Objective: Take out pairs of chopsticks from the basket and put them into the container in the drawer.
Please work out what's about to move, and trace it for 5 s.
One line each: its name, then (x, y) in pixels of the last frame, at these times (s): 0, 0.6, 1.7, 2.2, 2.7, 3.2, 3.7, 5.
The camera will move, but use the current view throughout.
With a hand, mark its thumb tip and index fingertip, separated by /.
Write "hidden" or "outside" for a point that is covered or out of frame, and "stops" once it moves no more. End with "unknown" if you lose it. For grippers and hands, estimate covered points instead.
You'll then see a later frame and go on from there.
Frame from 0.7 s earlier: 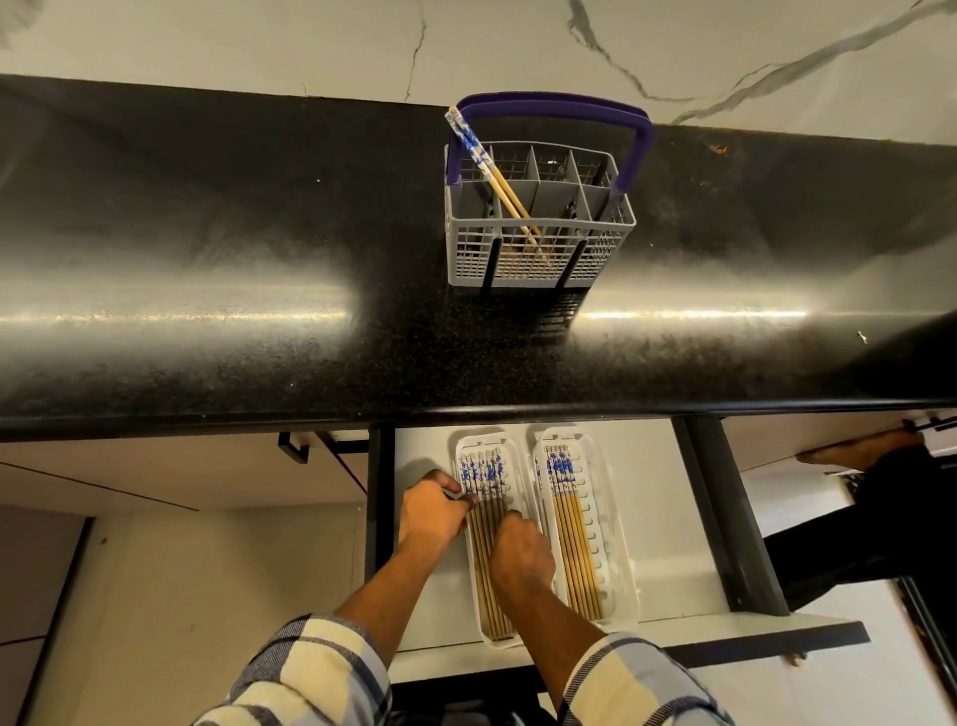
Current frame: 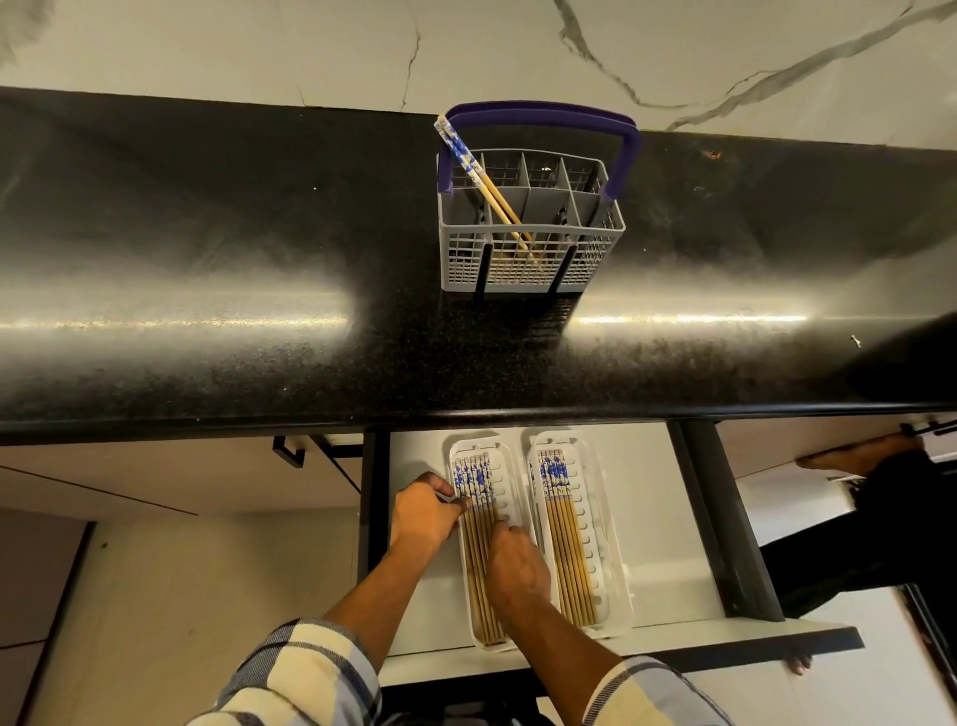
wooden chopstick with blue-and-white top: (484, 192) (484, 192) outside outside outside (517, 486) (506, 530) hidden
wooden chopstick with blue-and-white top: (492, 187) (492, 187) outside outside outside (620, 480) (595, 518) hidden
white plastic chopstick tray: (489, 540) (506, 530) stops
left hand: (468, 502)/(453, 497) (466, 283)/(471, 292) outside outside outside (518, 461)/(521, 452) (506, 486)/(510, 496) (499, 509)/(483, 498)
right hand: (493, 543)/(493, 525) (520, 248)/(515, 255) outside outside outside (623, 461)/(619, 477) (595, 502)/(595, 503) (577, 508)/(577, 490)

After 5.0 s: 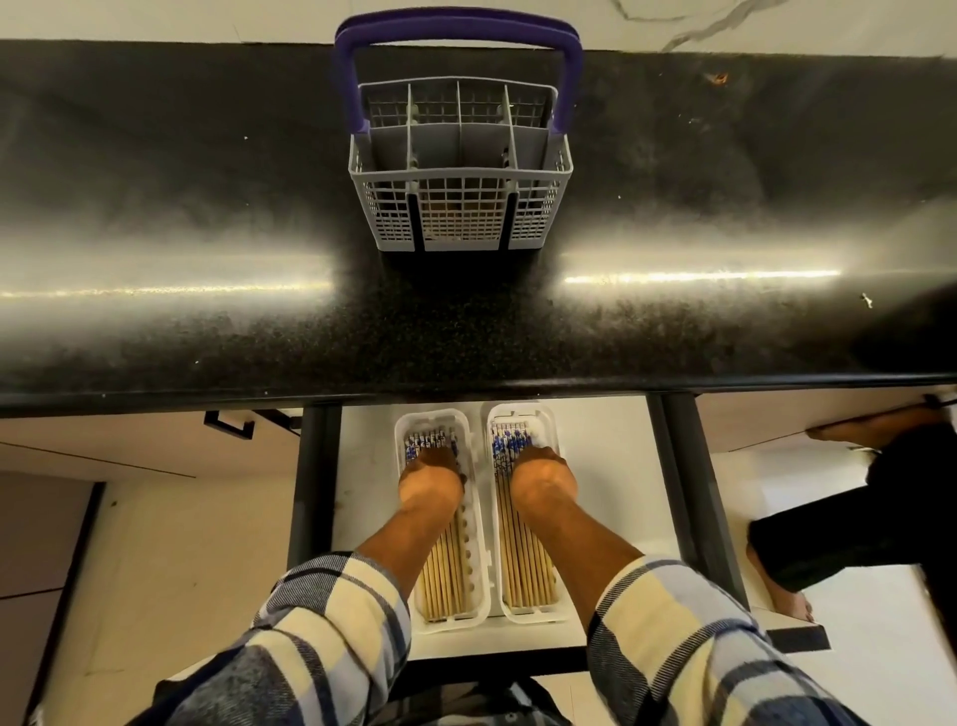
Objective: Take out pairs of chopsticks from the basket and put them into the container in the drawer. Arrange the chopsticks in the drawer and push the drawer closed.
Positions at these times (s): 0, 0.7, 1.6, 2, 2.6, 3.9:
kitchen drawer with black rails: (501, 527) (501, 527) (501, 527) (501, 527) (504, 536) (486, 427)
left hand: (450, 486)/(437, 474) (447, 495)/(442, 482) (469, 515)/(466, 508) (480, 521)/(481, 507) (419, 686)/(437, 636) (380, 426)/(384, 347)
right hand: (529, 487)/(534, 467) (525, 493)/(533, 475) (529, 501)/(536, 490) (531, 492)/(532, 482) (597, 670)/(581, 620) (606, 422)/(608, 348)

